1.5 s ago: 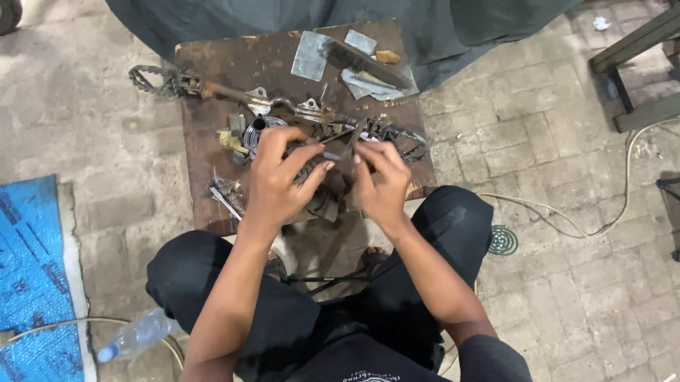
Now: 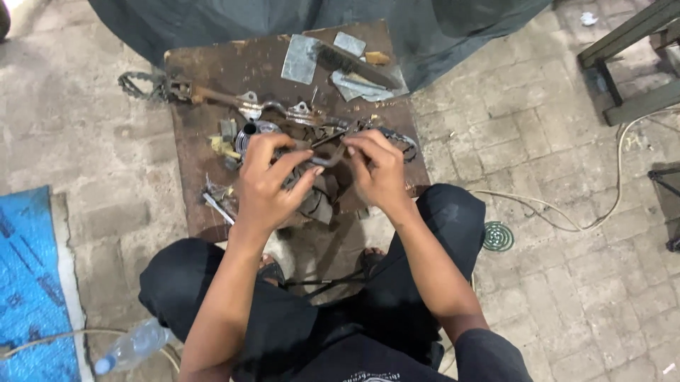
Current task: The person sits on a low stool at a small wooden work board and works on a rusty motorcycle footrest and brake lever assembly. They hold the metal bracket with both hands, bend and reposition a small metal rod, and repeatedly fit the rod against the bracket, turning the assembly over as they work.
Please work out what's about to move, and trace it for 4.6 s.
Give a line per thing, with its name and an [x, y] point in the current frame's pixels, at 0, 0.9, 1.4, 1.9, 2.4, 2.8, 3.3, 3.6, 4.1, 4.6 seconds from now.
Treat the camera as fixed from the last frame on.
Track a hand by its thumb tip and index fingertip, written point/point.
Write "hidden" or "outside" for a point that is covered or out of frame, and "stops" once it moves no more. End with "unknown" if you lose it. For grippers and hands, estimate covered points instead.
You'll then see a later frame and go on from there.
right hand: [350, 146]/[343, 143] [347, 156]/[339, 153] [350, 154]/[340, 151] [349, 162]/[339, 164] [348, 165]/[340, 168] [349, 152]/[341, 154] [348, 161]/[340, 164] [350, 163]/[338, 162] [347, 162]/[338, 163] [345, 154]/[340, 152]

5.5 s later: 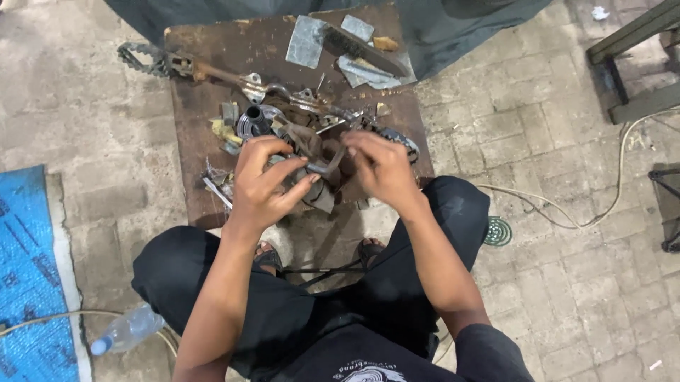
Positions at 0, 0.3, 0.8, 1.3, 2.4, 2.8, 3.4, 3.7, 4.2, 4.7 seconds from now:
right hand: [352, 148]/[343, 147] [349, 147]/[342, 146] [361, 138]/[355, 134] [346, 161]/[342, 161] [366, 144]/[362, 140] [349, 157]/[352, 141] [354, 156]/[351, 151] [349, 158]/[348, 153] [351, 155]/[350, 149] [353, 154]/[346, 153]

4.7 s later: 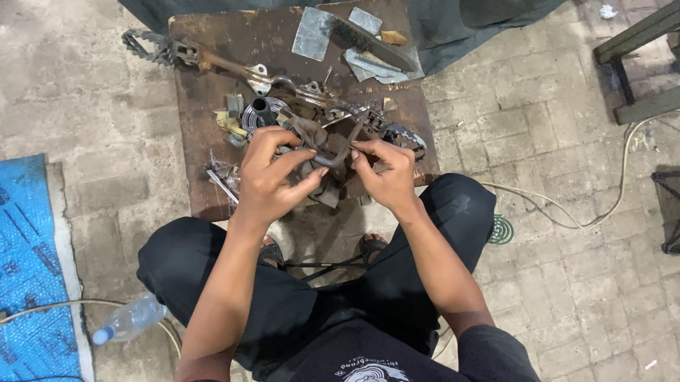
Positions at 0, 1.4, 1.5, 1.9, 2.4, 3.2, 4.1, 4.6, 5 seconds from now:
right hand: [358, 147]/[351, 146] [351, 151]/[356, 155] [354, 145]/[358, 148] [349, 153]/[350, 158] [353, 148]/[342, 153] [347, 152]/[338, 151] [346, 153]/[339, 152] [361, 138]/[343, 151] [363, 131]/[347, 151]

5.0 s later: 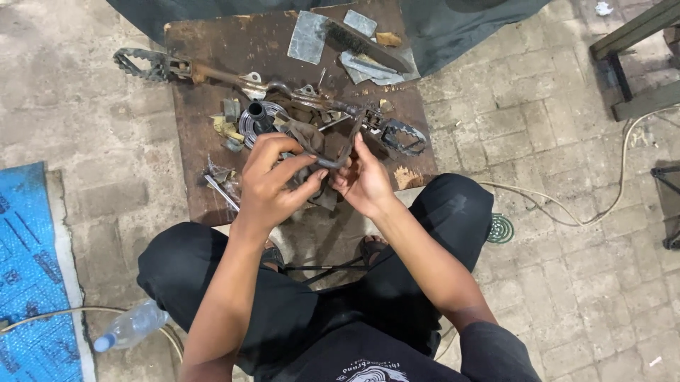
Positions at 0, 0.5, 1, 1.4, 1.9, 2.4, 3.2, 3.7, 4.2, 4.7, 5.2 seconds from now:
bent metal brake lever rod: [331, 164] [330, 164] [321, 159] [317, 153] [327, 158] stops
left hand: [322, 165]/[314, 159] [321, 165]/[312, 155] [324, 158]/[314, 143] [324, 155]/[318, 131] [327, 160]/[326, 135] [327, 157]/[327, 133] [327, 161]/[326, 140] stops
right hand: [360, 133]/[344, 153] [354, 139]/[340, 154] [340, 153]/[335, 163] [344, 143]/[350, 139] [347, 148]/[344, 135] [343, 156]/[340, 139] [341, 160]/[337, 143] [349, 149]/[344, 134] [341, 161]/[336, 143] [348, 153]/[343, 137] [341, 162]/[337, 147]

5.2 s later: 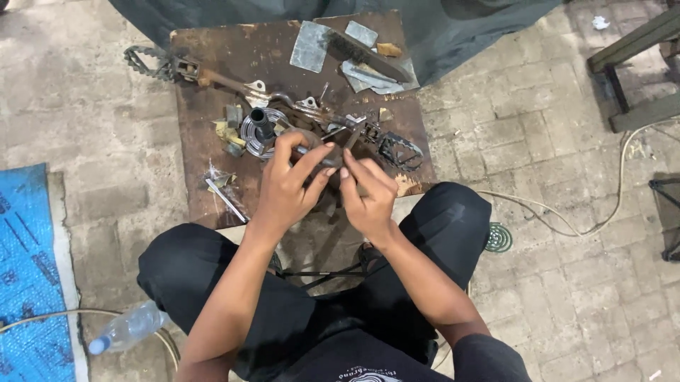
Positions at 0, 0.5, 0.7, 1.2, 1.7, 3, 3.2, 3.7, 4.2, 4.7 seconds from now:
right hand: [346, 168]/[342, 152] [352, 159]/[347, 145] [348, 168]/[342, 152] [343, 167]/[343, 149] [341, 166]/[348, 144] [337, 175]/[355, 137] [332, 185]/[349, 147] [339, 175]/[356, 137] [332, 188]/[352, 149] [340, 175]/[355, 139]

